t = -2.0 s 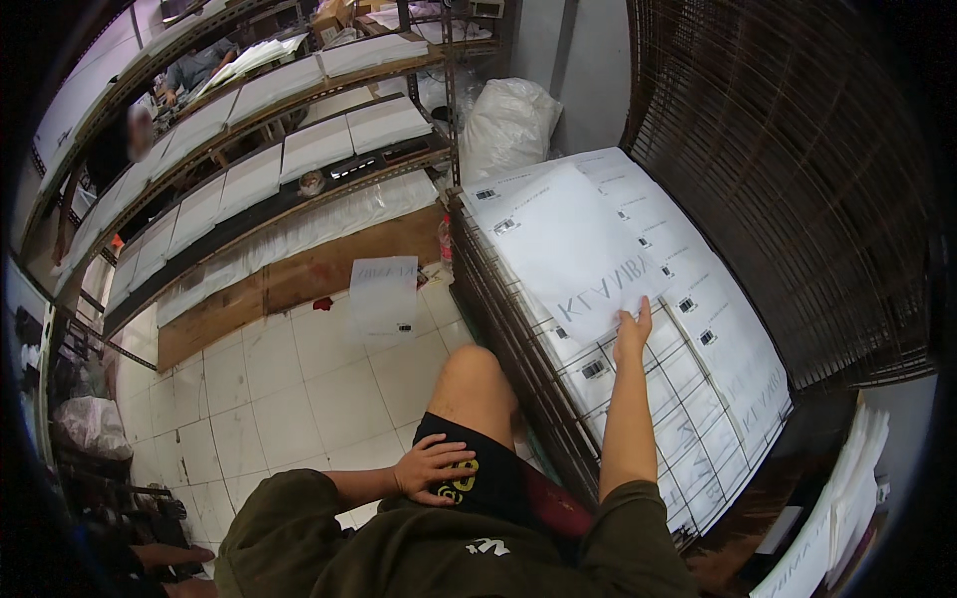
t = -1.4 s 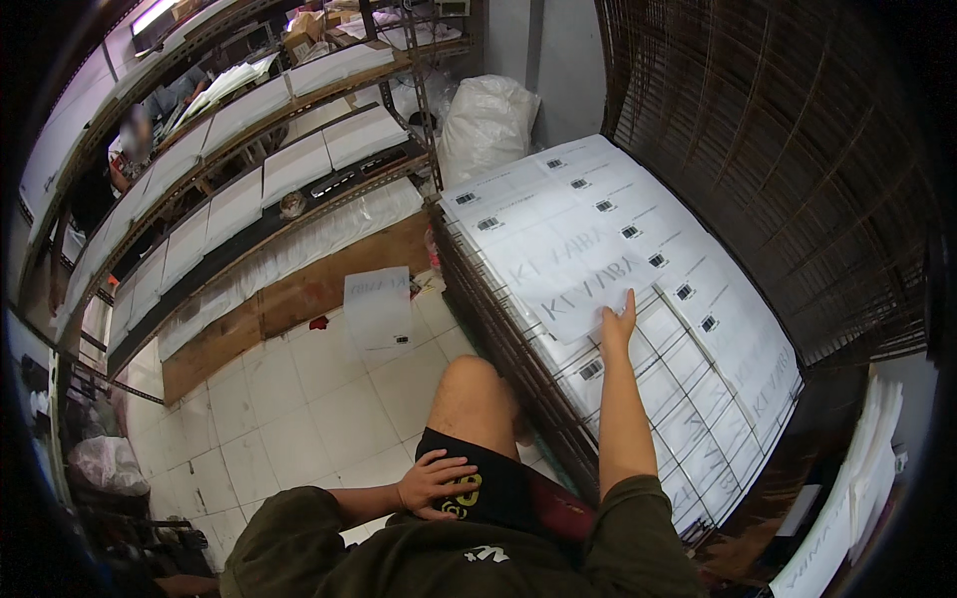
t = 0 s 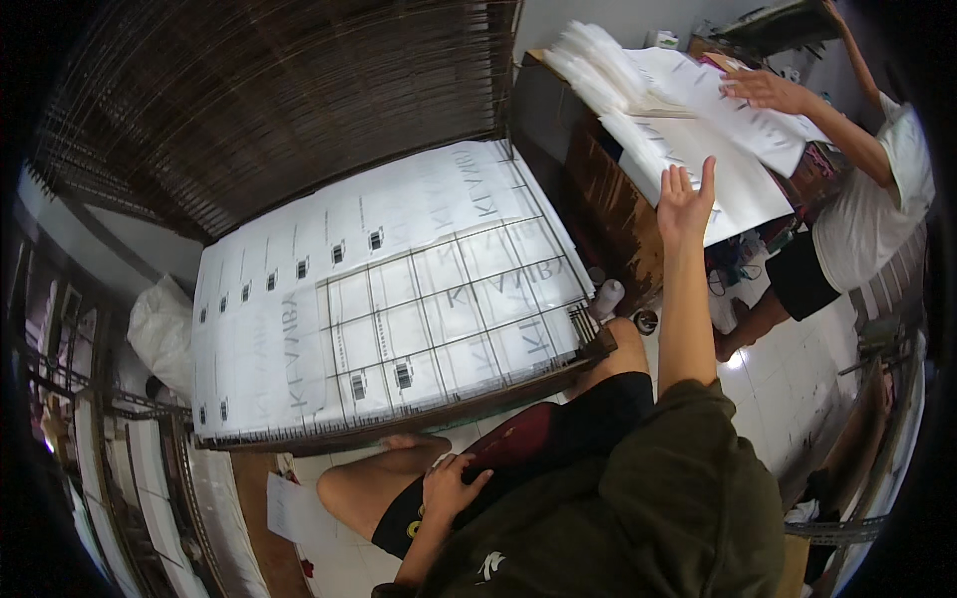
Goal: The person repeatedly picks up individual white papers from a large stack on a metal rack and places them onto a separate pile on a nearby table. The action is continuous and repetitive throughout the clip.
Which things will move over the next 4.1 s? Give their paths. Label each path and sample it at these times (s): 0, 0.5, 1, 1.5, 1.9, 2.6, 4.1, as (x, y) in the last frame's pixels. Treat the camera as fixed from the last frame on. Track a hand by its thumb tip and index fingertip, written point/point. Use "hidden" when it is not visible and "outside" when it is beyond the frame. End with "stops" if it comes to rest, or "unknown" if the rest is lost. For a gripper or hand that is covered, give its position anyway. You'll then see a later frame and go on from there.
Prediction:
white printed KLAMBY sheet: (748, 117) (698, 135) (507, 210) (226, 322) (306, 351) (314, 348) (312, 357)
left hand: (490, 473)/(470, 461) (494, 482)/(473, 468) (520, 452)/(507, 453) (520, 450)/(508, 451) (523, 444)/(519, 432) (525, 446)/(515, 447) (506, 466)/(493, 463)
right hand: (702, 165)/(697, 178) (699, 121)/(739, 128) (443, 96)/(401, 90) (205, 193)/(172, 187) (366, 312)/(355, 279) (376, 323)/(365, 291) (618, 276)/(626, 250)

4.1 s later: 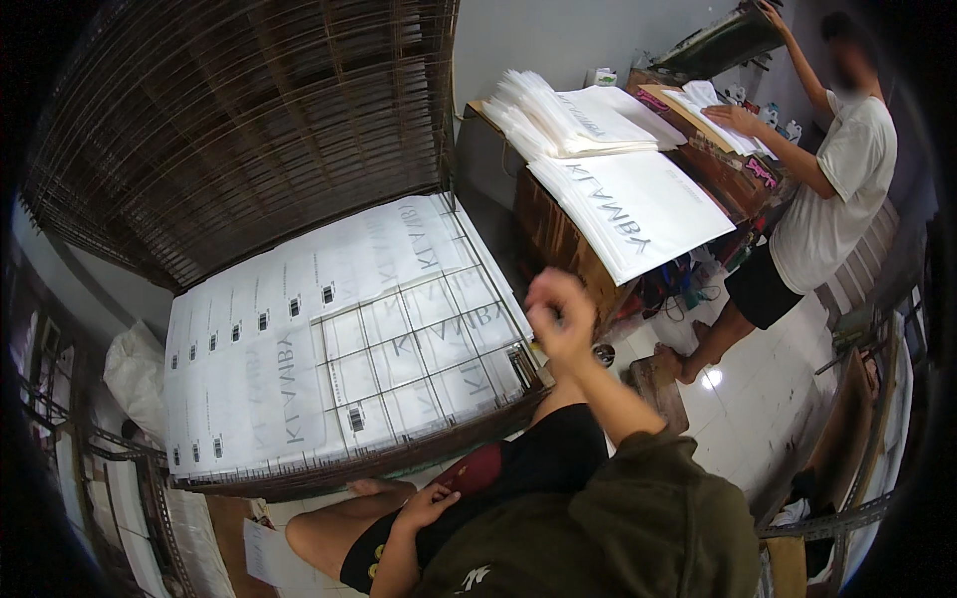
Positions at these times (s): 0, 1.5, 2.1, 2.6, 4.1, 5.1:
white printed KLAMBY sheet: (721, 117) (404, 266) (225, 352) (293, 390) stops
left hand: (459, 496)/(447, 495) (466, 482)/(454, 482) (466, 476)/(454, 478) (464, 479)/(455, 481) (466, 497)/(453, 493) (458, 496)/(446, 499)
right hand: (536, 308)/(541, 283) (406, 154)/(346, 147) (323, 223)/(288, 192) (370, 354)/(357, 329) (506, 368)/(506, 354) (603, 212)/(615, 194)

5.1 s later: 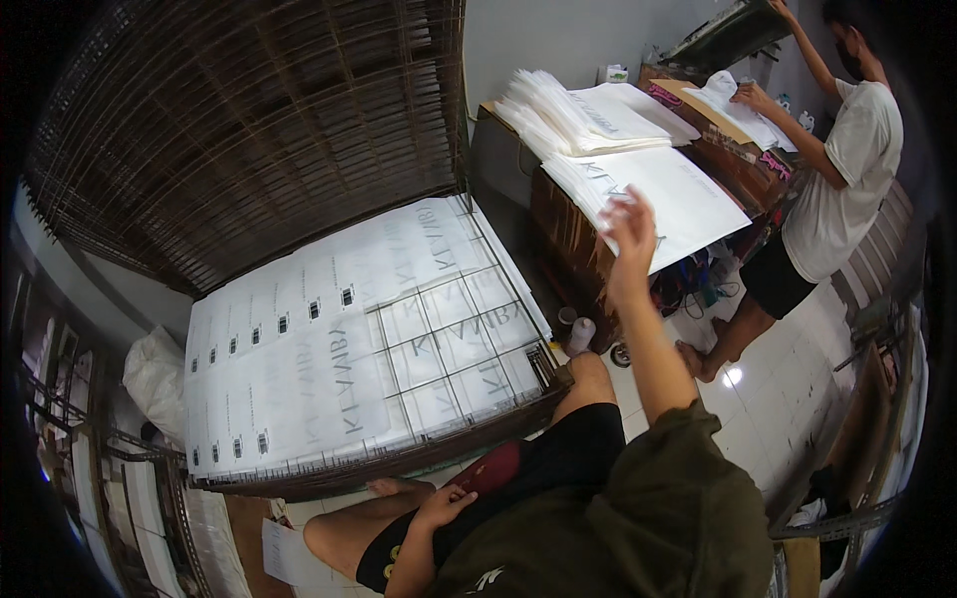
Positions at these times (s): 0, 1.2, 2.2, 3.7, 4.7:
white printed KLAMBY sheet: (740, 114) (650, 194) (361, 256) (350, 386) (351, 374)
white KLAMBY sheet without barcode: (658, 205) (695, 241) (681, 271) hidden (622, 388)
left hand: (476, 495)/(464, 499) (476, 492)/(464, 494) (628, 326)/(618, 316) (607, 436)/(619, 416) (625, 427)/(639, 352)
right hand: (618, 210)/(630, 192) (624, 132)/(632, 142) (360, 54)/(291, 55) (419, 325)/(414, 292) (700, 328)/(701, 324)

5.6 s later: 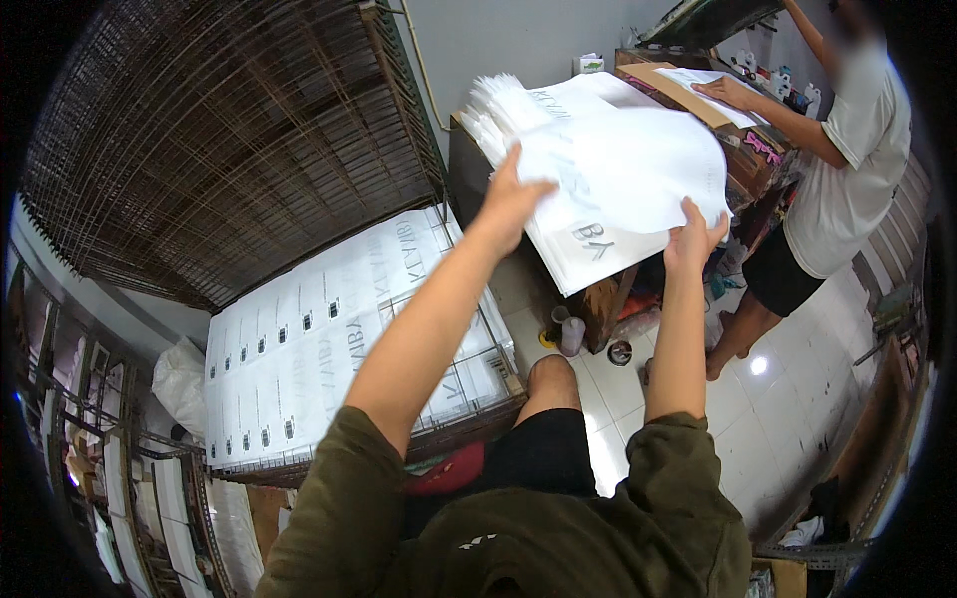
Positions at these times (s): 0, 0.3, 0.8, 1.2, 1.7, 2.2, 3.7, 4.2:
white KLAMBY sheet without barcode: (628, 167) (609, 204) (609, 204) (603, 214) stops
white printed KLAMBY sheet: (715, 96) (715, 96) (715, 96) (608, 155) (405, 238) (295, 320) (389, 366) (379, 370)
left hand: (554, 183)/(523, 147) (569, 231)/(542, 201) (578, 236)/(550, 196) (508, 404)/(490, 371) (472, 475)/(466, 474) (472, 471)/(469, 470) (469, 473)/(466, 472) (471, 488)/(469, 484)
right hand: (696, 201)/(716, 207) (683, 207)/(699, 197) (669, 177)/(678, 181) (574, 170)/(593, 167) (322, 168)/(306, 138) (263, 228)/(236, 197) (448, 331)/(441, 306) (456, 342)/(455, 323)

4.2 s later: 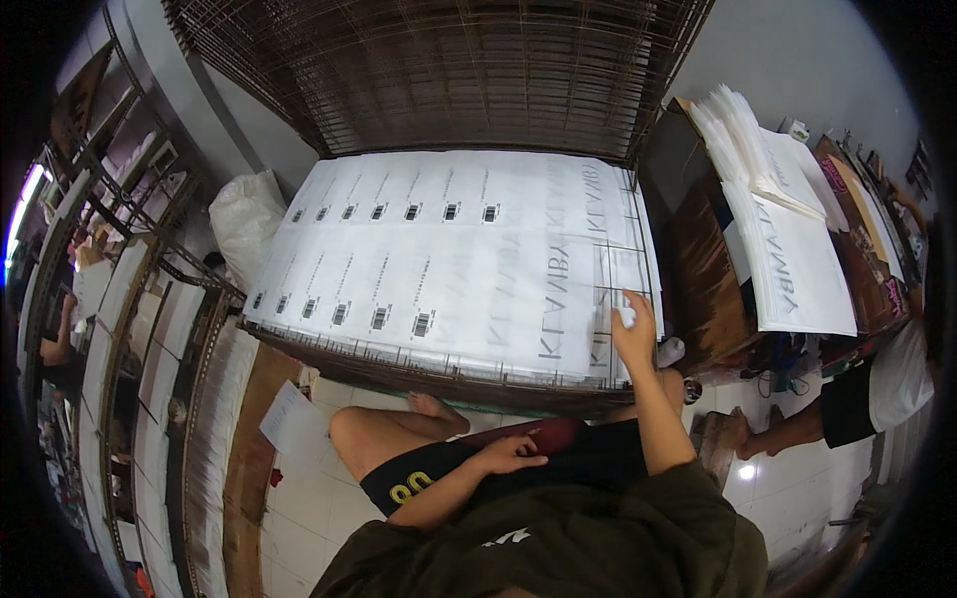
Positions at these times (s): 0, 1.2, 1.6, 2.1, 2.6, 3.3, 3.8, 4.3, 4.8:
white printed KLAMBY sheet: hidden (900, 247) (900, 247) (900, 247) (780, 224) (638, 206) (545, 251) (558, 311) (559, 309)
right hand: (618, 312)/(626, 293) (629, 352)/(638, 339) (739, 297)/(753, 276) (855, 279)/(832, 265) (796, 209)/(801, 234) (672, 106)/(611, 67) (696, 225)/(682, 181) (644, 302)/(640, 273) (642, 301)/(642, 272)

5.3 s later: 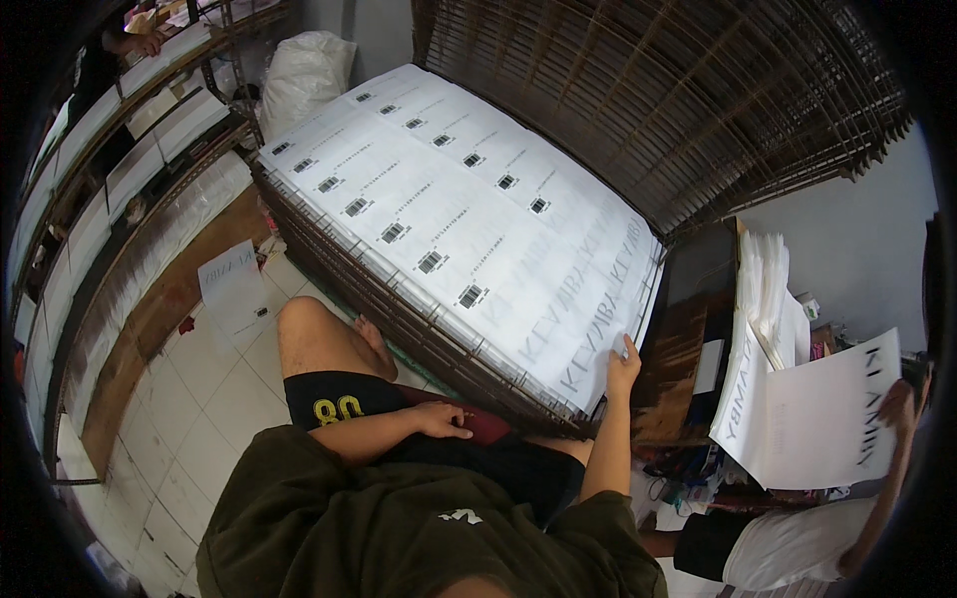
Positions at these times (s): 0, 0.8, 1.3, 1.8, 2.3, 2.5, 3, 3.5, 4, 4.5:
left hand: (472, 437)/(457, 425) (458, 442)/(447, 429) (462, 448)/(441, 437) (473, 448)/(451, 438) (475, 448)/(451, 439) (475, 447)/(452, 438) (473, 448)/(450, 440) (477, 452)/(446, 440) (492, 449)/(463, 436) (491, 448)/(470, 434)
right hand: (614, 352)/(627, 335) (626, 383)/(637, 379) (614, 390)/(628, 385) (618, 392)/(629, 389) (618, 393)/(629, 389) (618, 393)/(628, 390) (618, 393)/(628, 389) (618, 391)/(629, 387) (612, 380)/(627, 380) (612, 383)/(627, 383)

